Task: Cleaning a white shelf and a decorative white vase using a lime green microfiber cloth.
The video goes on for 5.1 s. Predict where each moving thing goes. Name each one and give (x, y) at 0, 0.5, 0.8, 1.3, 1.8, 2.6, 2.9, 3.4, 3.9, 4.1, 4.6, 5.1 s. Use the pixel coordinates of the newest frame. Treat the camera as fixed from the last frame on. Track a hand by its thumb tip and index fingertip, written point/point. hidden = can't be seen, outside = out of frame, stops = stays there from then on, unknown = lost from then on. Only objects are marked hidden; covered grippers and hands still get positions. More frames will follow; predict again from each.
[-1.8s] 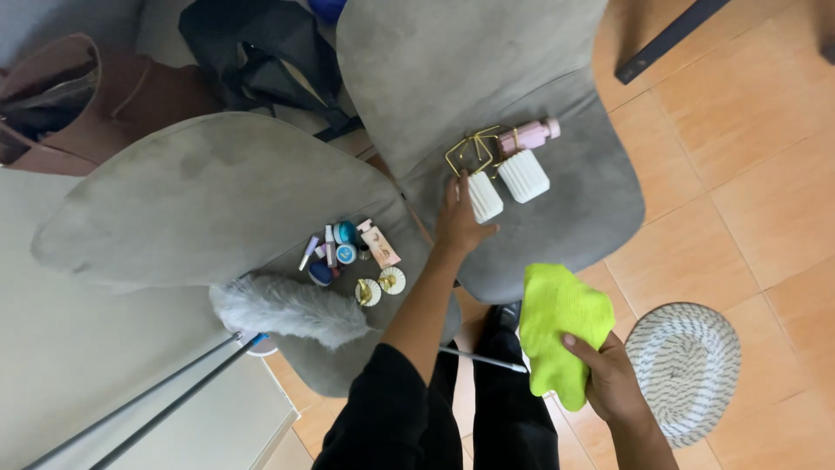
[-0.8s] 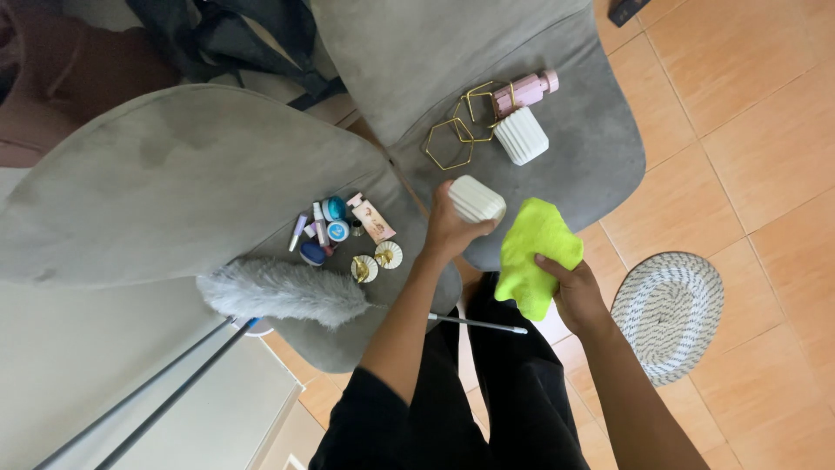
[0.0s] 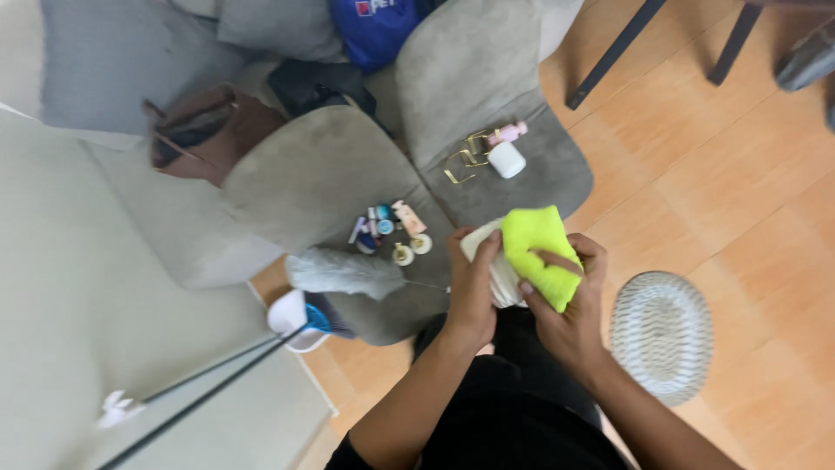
lime green microfiber cloth: (539, 248) (426, 355) (417, 340) (425, 310) (405, 288) (396, 330) (382, 329) (397, 321) (343, 278) (404, 352) (384, 344) (380, 319)
white ribbed vase: (493, 261) (401, 301) (380, 303) (391, 335) (393, 316) (376, 336) (358, 337) (359, 294) (339, 287) (321, 269) (347, 342) (323, 332)
left hand: (486, 237)/(486, 227) (379, 270)/(395, 262) (369, 273)/(379, 268) (381, 282)/(391, 270) (376, 266)/(390, 263) (354, 285)/(376, 282) (325, 291)/(358, 271) (330, 265)/(352, 243) (327, 253)/(339, 226) (277, 252)/(300, 223) (346, 307)/(352, 270) (293, 297)/(320, 258)
right hand: (525, 288)/(550, 247) (413, 365)/(437, 349) (406, 351)/(401, 318) (410, 312)/(411, 285) (402, 322)/(396, 291) (374, 297)/(369, 286) (370, 344)/(364, 324) (384, 313)/(376, 290) (338, 297)/(320, 252) (420, 356)/(381, 320) (375, 326)/(354, 298) (365, 291)/(346, 257)

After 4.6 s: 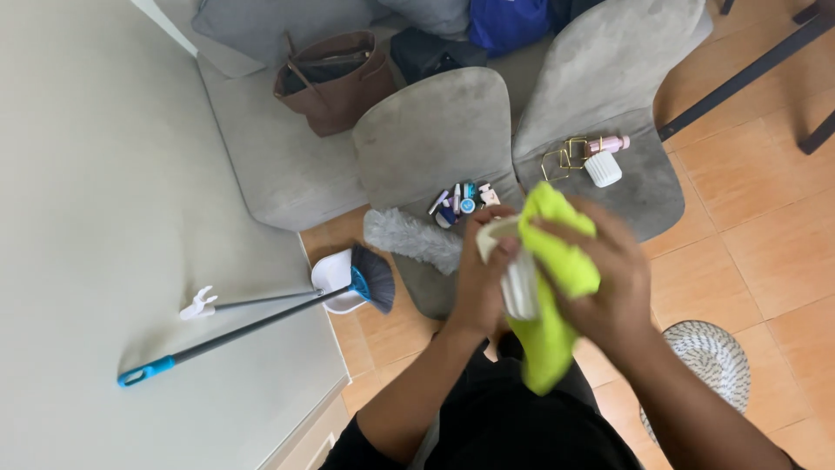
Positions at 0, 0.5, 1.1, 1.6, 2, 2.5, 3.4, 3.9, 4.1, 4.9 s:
lime green microfiber cloth: (553, 274) (548, 252) (548, 232) (559, 242) (581, 286) (521, 312) (546, 251) (540, 260) (531, 314) (569, 243)
white ribbed vase: (511, 266) (500, 248) (498, 253) (517, 256) (499, 242) (479, 231) (506, 264) (506, 268) (473, 256) (511, 260)
left hand: (504, 238)/(502, 210) (471, 211)/(486, 187) (473, 234)/(492, 207) (522, 242)/(516, 206) (455, 216)/(496, 196) (431, 209)/(471, 194) (462, 225)/(496, 206) (470, 231)/(502, 213) (430, 227)/(481, 210) (465, 223)/(518, 222)
right hand: (539, 258)/(539, 222) (539, 223)/(530, 186) (543, 194)/(557, 176) (540, 224)/(545, 196) (607, 228)/(596, 215) (520, 319)/(504, 284) (533, 261)/(527, 230) (519, 250)/(519, 215) (527, 316)/(519, 293) (577, 230)/(581, 186)

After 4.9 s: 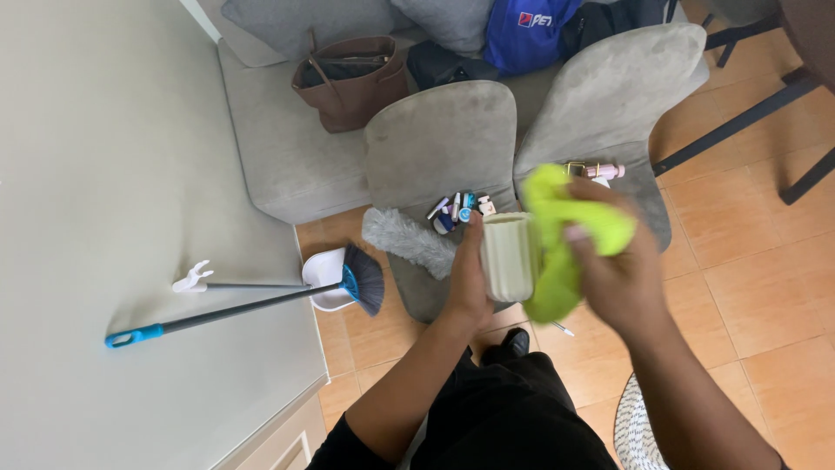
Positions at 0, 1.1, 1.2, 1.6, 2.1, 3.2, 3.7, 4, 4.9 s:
lime green microfiber cloth: (565, 238) (520, 229) (519, 238) (532, 231) (560, 254) (558, 259) (551, 268) (575, 286) (568, 280)
white ribbed vase: (508, 257) (496, 263) (496, 266) (489, 225) (522, 243) (509, 236) (515, 228) (534, 261) (532, 261)
left hand: (468, 217)/(517, 222) (468, 215)/(505, 209) (476, 221)/(502, 210) (490, 222)/(493, 198) (528, 246)/(525, 213) (501, 224)/(509, 203) (508, 218)/(514, 200) (533, 245)/(531, 219) (533, 250)/(531, 218)
right hand: (574, 225)/(581, 187) (532, 238)/(532, 195) (510, 247)/(515, 203) (518, 252)/(551, 196) (560, 232)/(569, 182) (542, 260)/(554, 203) (545, 266)/(574, 211) (563, 241)/(563, 199) (568, 247)/(584, 201)

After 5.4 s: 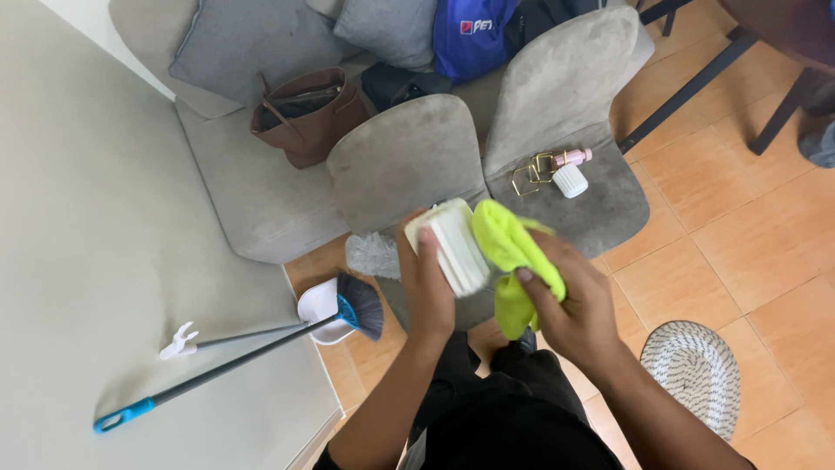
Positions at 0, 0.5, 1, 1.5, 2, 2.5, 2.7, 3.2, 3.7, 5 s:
lime green microfiber cloth: (513, 261) (539, 274) (624, 350) (520, 278) (532, 239) (569, 268) (504, 218) (538, 280) (497, 258) (529, 223)
white ribbed vase: (451, 247) (503, 283) (484, 269) (464, 248) (506, 276) (470, 225) (478, 251) (456, 216) (467, 242) (491, 241)
left hand: (430, 236)/(438, 214) (472, 259)/(478, 229) (438, 248)/(460, 219) (462, 252)/(452, 212) (499, 258)/(486, 222) (422, 211)/(446, 184) (462, 219)/(491, 203) (431, 204)/(456, 190) (468, 240)/(490, 221) (464, 212)/(495, 195)
right hand: (515, 272)/(518, 236) (519, 253)/(516, 211) (607, 326)/(613, 262) (514, 318)/(522, 277) (539, 251)/(534, 210) (590, 259)/(591, 213) (494, 238)/(494, 183) (544, 279)/(543, 244) (485, 212)/(486, 184) (530, 202)/(526, 167)

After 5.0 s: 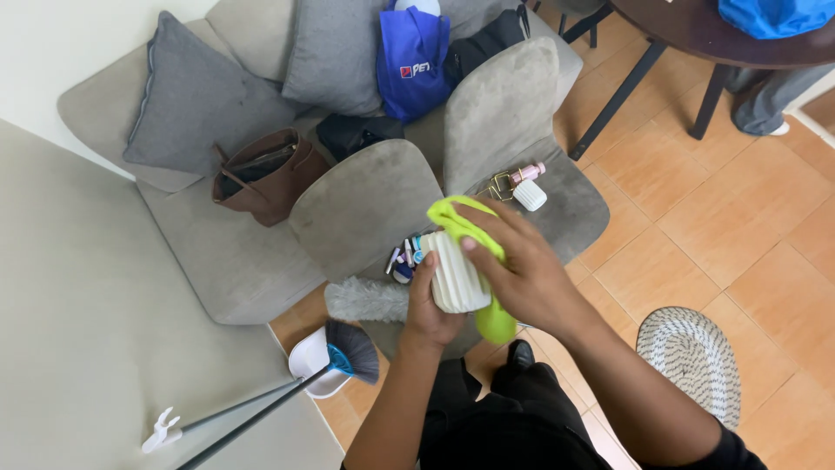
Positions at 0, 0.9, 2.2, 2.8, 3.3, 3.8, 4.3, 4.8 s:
lime green microfiber cloth: (478, 255) (476, 280) (462, 283) (483, 302) (520, 383) (504, 365) (497, 318) (460, 294)
white ribbed vase: (454, 272) (436, 264) (433, 264) (461, 289) (417, 262) (405, 250) (408, 256) (415, 260)
left hand: (422, 249)/(450, 227) (420, 256)/(432, 229) (406, 252)/(439, 238) (440, 269)/(460, 252) (365, 250)/(414, 219) (365, 245)/(386, 218) (392, 249)/(382, 223) (412, 262)/(402, 234)
right hand: (473, 235)/(465, 202) (472, 300)/(467, 258) (464, 312)/(449, 273) (480, 283)/(469, 244) (502, 358)/(467, 327) (486, 347)/(459, 313) (469, 289)/(463, 255) (458, 273)/(469, 247)

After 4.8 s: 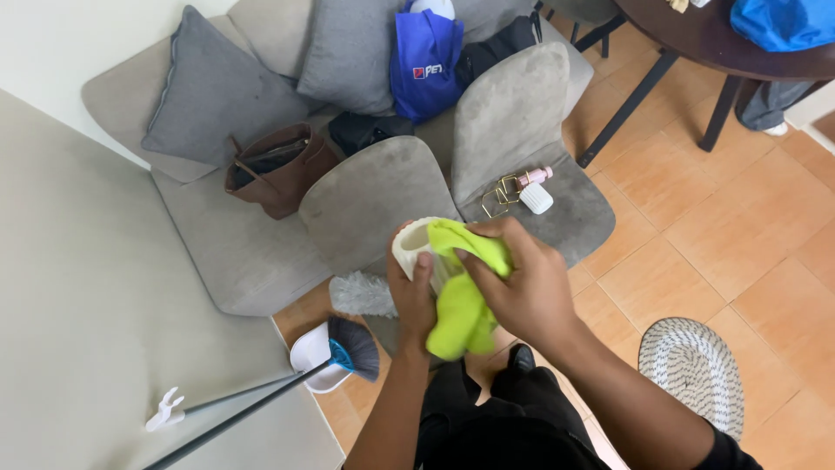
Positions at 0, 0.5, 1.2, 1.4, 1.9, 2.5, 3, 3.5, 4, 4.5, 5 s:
lime green microfiber cloth: (463, 283) (521, 300) (454, 306) (496, 270) (477, 339) (476, 312) (480, 310) (488, 335) (462, 265) (457, 274) (497, 263)
white ribbed vase: (421, 253) (417, 258) (435, 264) (458, 290) (459, 276) (444, 269) (443, 261) (425, 252) (428, 244) (430, 252) (459, 261)
left hand: (419, 254)/(410, 229) (369, 249)/(418, 219) (406, 260)/(448, 251) (430, 268)/(462, 255) (429, 259)/(468, 256) (407, 242)/(459, 240) (414, 240)/(447, 235) (381, 234)/(427, 223) (395, 231)/(443, 216) (399, 249)/(443, 233) (421, 249)/(462, 235)
right hand: (462, 263)/(474, 239) (529, 281)/(519, 249) (477, 344)/(437, 312) (505, 294)/(474, 242) (510, 366)/(462, 343) (492, 348)/(468, 314) (492, 345)/(469, 322) (506, 354)/(479, 335) (458, 288)/(450, 245) (465, 287)/(448, 248) (495, 247)/(478, 207)

